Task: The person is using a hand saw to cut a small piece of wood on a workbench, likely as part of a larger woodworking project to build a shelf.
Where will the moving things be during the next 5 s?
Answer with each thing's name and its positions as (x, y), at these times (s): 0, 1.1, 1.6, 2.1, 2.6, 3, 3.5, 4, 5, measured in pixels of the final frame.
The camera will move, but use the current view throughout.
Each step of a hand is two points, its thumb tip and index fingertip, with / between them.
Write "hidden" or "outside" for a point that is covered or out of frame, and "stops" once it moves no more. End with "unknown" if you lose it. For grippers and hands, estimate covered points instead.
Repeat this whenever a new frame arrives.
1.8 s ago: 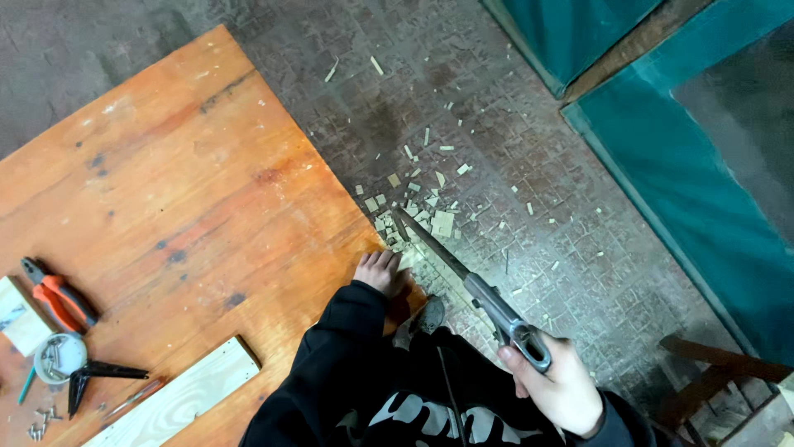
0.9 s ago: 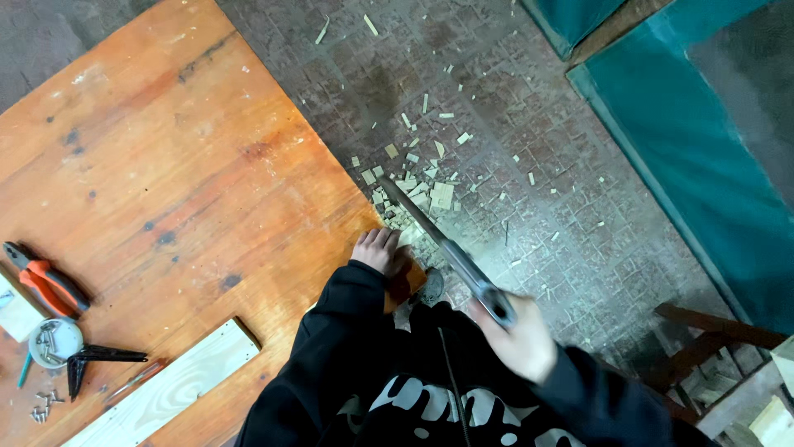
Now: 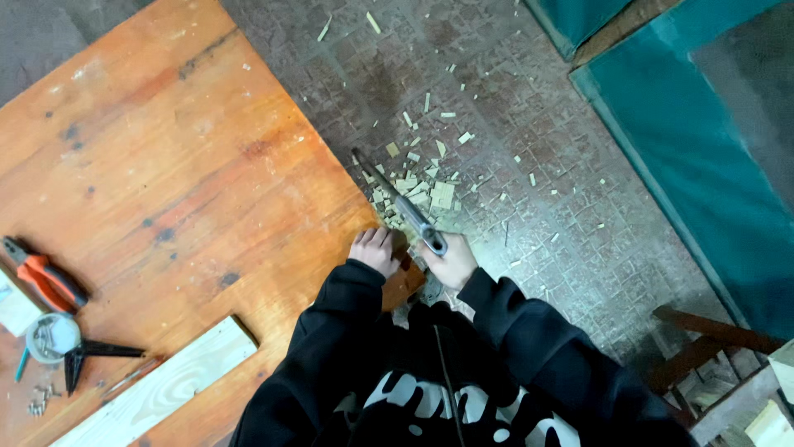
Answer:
hacksaw with grey handle: (401, 202) (462, 261) (432, 232) (403, 198) (457, 248) (411, 208) (456, 241) (470, 245) (403, 205)
left hand: (395, 252)/(393, 234) (408, 241)/(396, 230) (398, 243)/(395, 233) (397, 252)/(394, 236) (407, 244)/(397, 233) (397, 249)/(392, 242) (398, 235)/(387, 223) (407, 257)/(400, 242) (398, 257)/(399, 241)
right hand: (419, 243)/(430, 253) (490, 328)/(505, 354) (445, 287)/(465, 313) (418, 236)/(425, 248) (484, 312)/(494, 332) (423, 250)/(425, 259) (488, 306)/(515, 330) (507, 313)/(499, 309) (409, 231)/(417, 238)

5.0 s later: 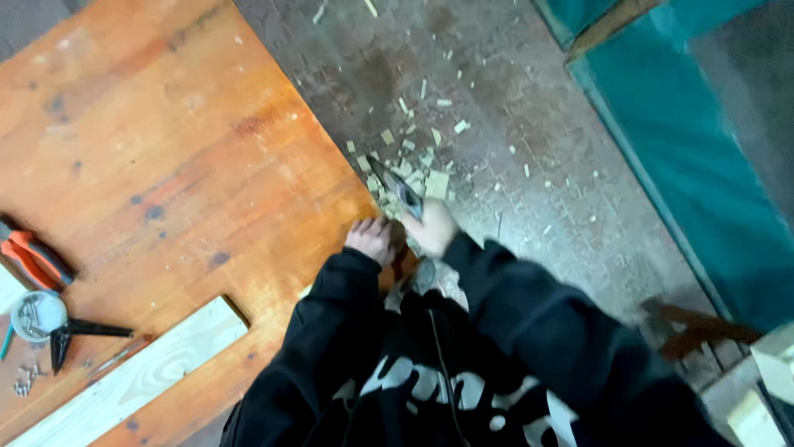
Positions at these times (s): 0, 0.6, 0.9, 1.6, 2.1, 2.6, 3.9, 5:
hacksaw with grey handle: (396, 186) (400, 184) (430, 213) (425, 197) (394, 175) (446, 213) (427, 219) (429, 218)
left hand: (390, 241)/(391, 225) (400, 237)/(393, 228) (396, 241)/(390, 227) (397, 230)/(391, 218) (390, 228)/(387, 224) (400, 231)/(390, 223) (398, 229)/(392, 218) (396, 223)/(389, 211)
right hand: (401, 213)/(409, 220) (407, 216)/(419, 229) (455, 269)/(461, 285) (435, 244)/(446, 258) (398, 200)/(408, 215) (470, 274)/(479, 296) (452, 286)/(470, 312) (458, 281)/(475, 308)

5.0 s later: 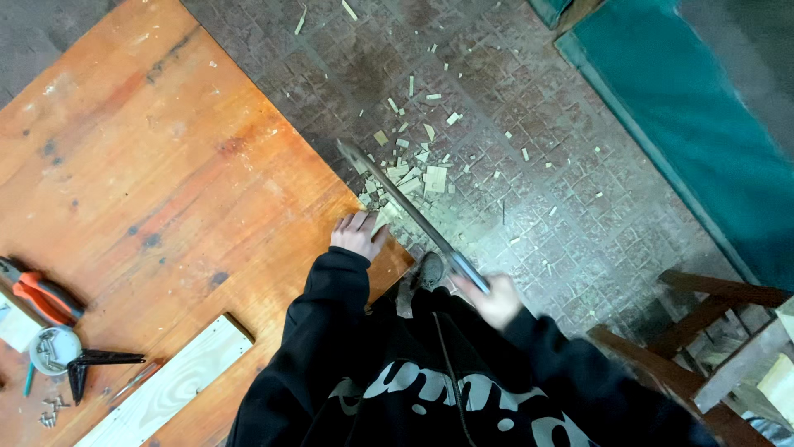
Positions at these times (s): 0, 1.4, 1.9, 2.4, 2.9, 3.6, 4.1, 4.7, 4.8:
hacksaw with grey handle: (416, 217) (479, 236) (460, 238) (460, 240) (452, 237) (436, 247) (431, 247) (409, 225) (417, 230)
thin pale wood strip: (380, 223) (384, 233) (389, 234) (391, 235) (391, 236) (388, 237) (392, 239) (393, 232) (390, 233)
left hand: (385, 225)/(377, 214) (388, 248)/(375, 229) (384, 246)/(375, 236) (383, 249)/(375, 238) (378, 247)/(375, 237) (390, 248)/(377, 237) (396, 246)/(387, 235) stops
right hand: (451, 277)/(472, 302) (508, 313)/(516, 343) (495, 308)/(505, 338) (496, 310)/(506, 339) (491, 309)/(498, 338) (476, 309)/(492, 334) (473, 306)/(491, 332) (449, 282)/(468, 302) (457, 289)/(479, 311)

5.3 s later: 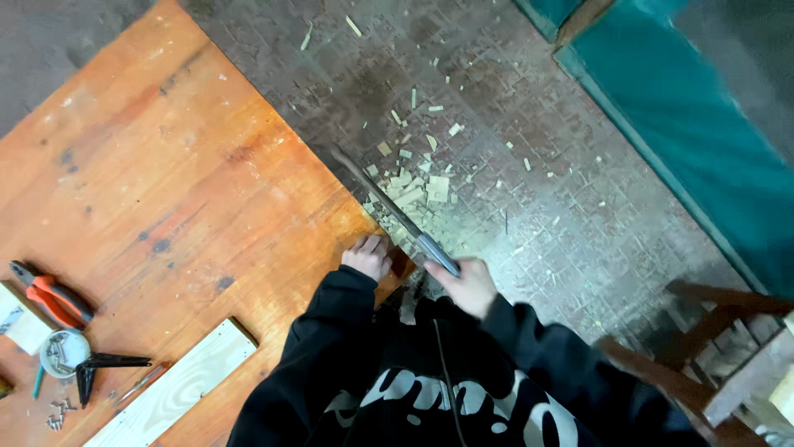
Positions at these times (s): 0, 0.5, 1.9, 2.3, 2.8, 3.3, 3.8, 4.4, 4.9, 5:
hacksaw with grey handle: (398, 215) (390, 203) (425, 228) (397, 210) (375, 198) (392, 209) (377, 191) (376, 191) (387, 201) (389, 200)
right hand: (423, 268)/(442, 292) (413, 251)/(432, 270) (449, 275)/(468, 293) (408, 235)/(421, 252) (382, 222)/(398, 232) (403, 242)/(421, 260) (381, 213)/(391, 229) (371, 205)/(382, 224) (407, 249)/(411, 234) (403, 245)/(418, 235)

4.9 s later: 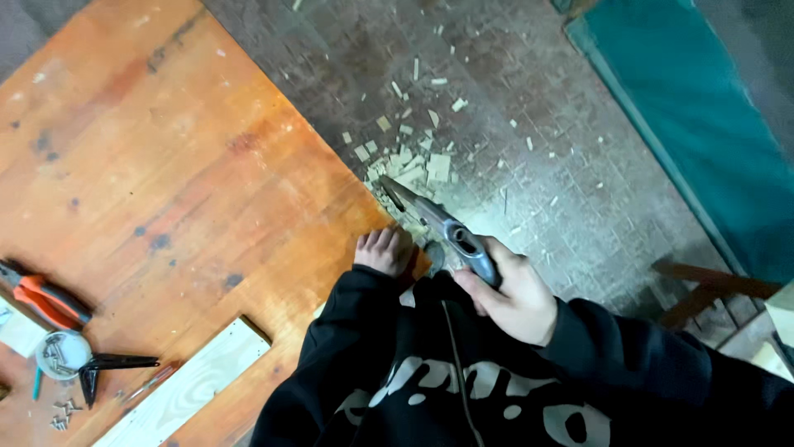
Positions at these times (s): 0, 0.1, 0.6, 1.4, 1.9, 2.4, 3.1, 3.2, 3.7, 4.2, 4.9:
hacksaw with grey handle: (437, 221) (435, 217) (411, 204) (434, 211) (409, 195) (427, 206) (442, 217) (410, 194) (465, 232) (437, 224) (457, 232)
right hand: (459, 275)/(462, 258) (452, 268)/(464, 255) (414, 232)/(425, 230) (435, 258)/(456, 260) (405, 216)/(420, 217) (438, 247)/(446, 238) (453, 273)/(461, 264) (423, 236)/(430, 232) (489, 295)/(499, 303) (452, 278)/(464, 269) (486, 287)/(485, 288)

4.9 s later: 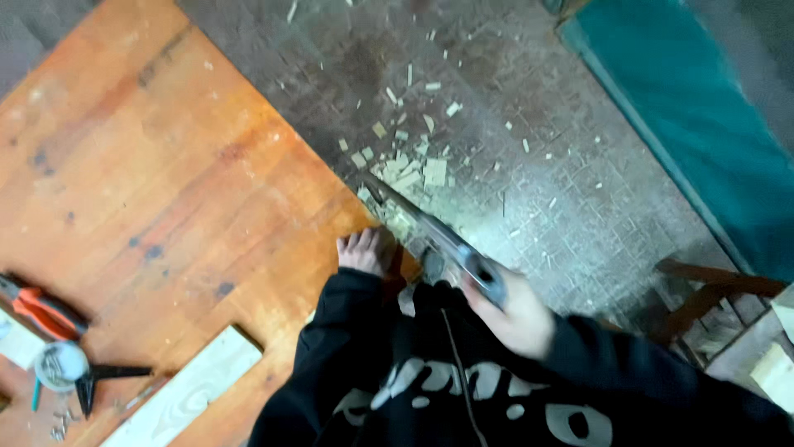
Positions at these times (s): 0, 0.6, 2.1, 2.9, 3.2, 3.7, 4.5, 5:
hacksaw with grey handle: (434, 231) (396, 201) (428, 230) (398, 200) (461, 254) (398, 201) stops
right hand: (464, 285)/(463, 286) (403, 225)/(407, 224) (454, 280)/(450, 277) (414, 234)/(416, 236) (508, 330)/(502, 337) (415, 247)/(415, 245) (410, 235)/(406, 232) (406, 235)/(406, 232)

